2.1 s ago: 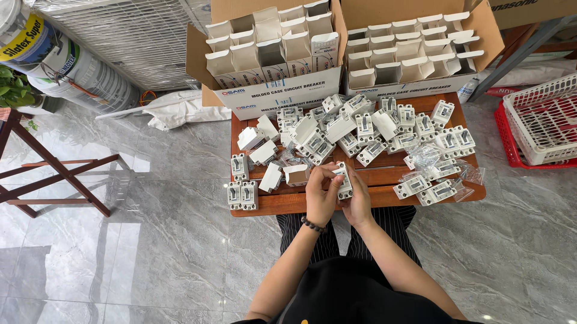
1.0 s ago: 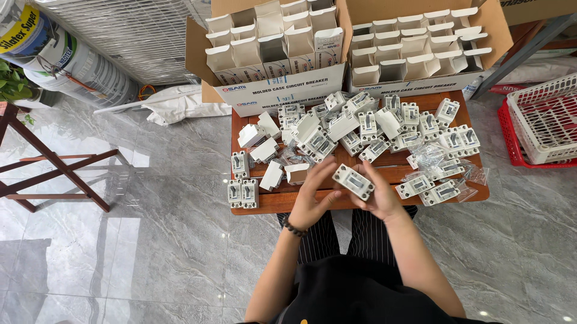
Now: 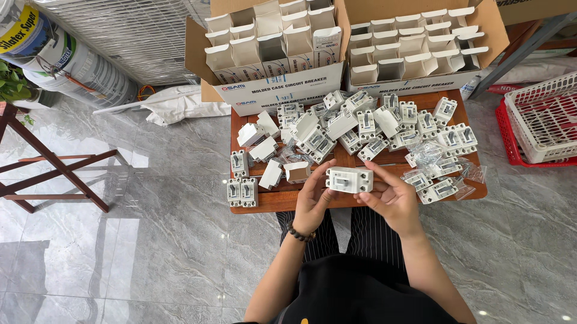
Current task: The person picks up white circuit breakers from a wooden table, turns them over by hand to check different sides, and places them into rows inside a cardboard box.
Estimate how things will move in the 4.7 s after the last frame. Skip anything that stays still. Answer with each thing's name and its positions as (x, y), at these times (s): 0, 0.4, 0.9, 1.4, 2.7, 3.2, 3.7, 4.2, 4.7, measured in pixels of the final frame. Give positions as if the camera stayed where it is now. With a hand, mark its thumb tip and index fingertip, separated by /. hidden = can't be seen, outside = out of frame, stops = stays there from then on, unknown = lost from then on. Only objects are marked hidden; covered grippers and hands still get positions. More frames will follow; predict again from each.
white circuit breaker: (350, 180) (345, 178) (349, 177) (346, 177) (295, 171) (281, 167) (288, 162) (290, 165) (290, 167)
left hand: (331, 187)/(328, 163) (337, 190)/(322, 165) (347, 198)/(341, 178) (334, 193)/(332, 170) (289, 185)/(285, 162) (278, 177)/(271, 158) (291, 169)/(286, 149) (293, 175)/(293, 159) (291, 174)/(293, 162)
right hand: (358, 199)/(364, 166) (364, 185)/(363, 160) (381, 175)/(357, 157) (360, 187)/(365, 164) (311, 176)/(302, 166) (309, 174)/(301, 157) (307, 175)/(302, 155) (306, 177)/(302, 156) (305, 176)/(304, 166)

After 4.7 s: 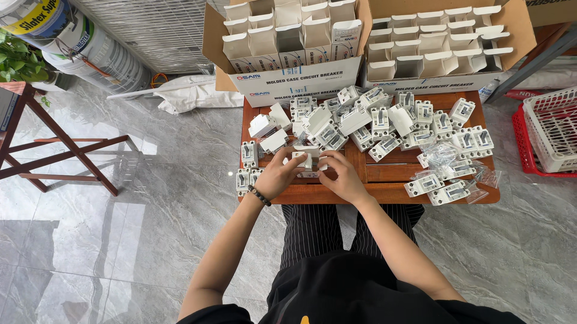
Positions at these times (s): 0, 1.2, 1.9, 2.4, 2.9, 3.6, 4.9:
white circuit breaker: (302, 162) (305, 166) (316, 172) (332, 169) (349, 165) hidden hidden
small white cardboard box: (310, 166) (310, 165) (317, 171) (337, 171) (353, 165) stops
small clear bag of screws: hidden hidden hidden hidden (302, 157) (330, 173) (336, 174)
left hand: (303, 168)/(306, 157) (301, 169)/(305, 160) (307, 180)/(315, 170) (317, 174)/(320, 167) (295, 155)/(296, 153) (328, 161)/(322, 164) (327, 163)/(334, 169)
right hand: (317, 172)/(316, 161) (316, 171)/(315, 161) (324, 178)/(324, 165) (351, 184)/(352, 175) (363, 177)/(361, 165) (340, 173)/(339, 168) (343, 172)/(343, 164)

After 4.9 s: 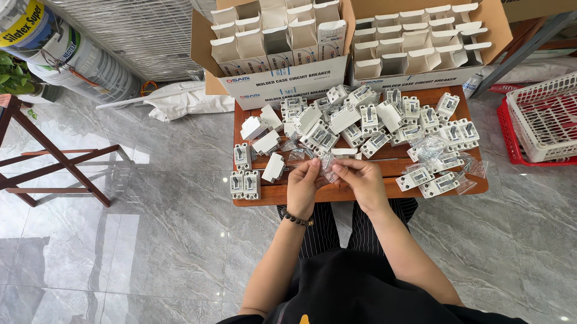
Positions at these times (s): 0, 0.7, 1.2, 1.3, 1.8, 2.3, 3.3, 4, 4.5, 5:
small clear bag of screws: (327, 170) (330, 168) (343, 165) (347, 164) hidden hidden hidden hidden hidden hidden
left hand: (317, 160)/(325, 166) (325, 172)/(323, 164) (341, 169)/(339, 166) (342, 166)/(342, 163) (346, 175)/(353, 163) (342, 182)/(354, 168) (331, 163)/(337, 149) (336, 167)/(341, 163) (337, 173)/(340, 170) (330, 166)/(334, 157)
right hand: (333, 168)/(333, 160) (335, 169)/(339, 160) (353, 169)/(350, 158) (352, 169)/(350, 157) (354, 170)/(357, 153) (353, 169)/(362, 155) (351, 161)/(352, 147) (349, 167)/(348, 160) (346, 174)/(346, 167) (349, 178)/(351, 168)

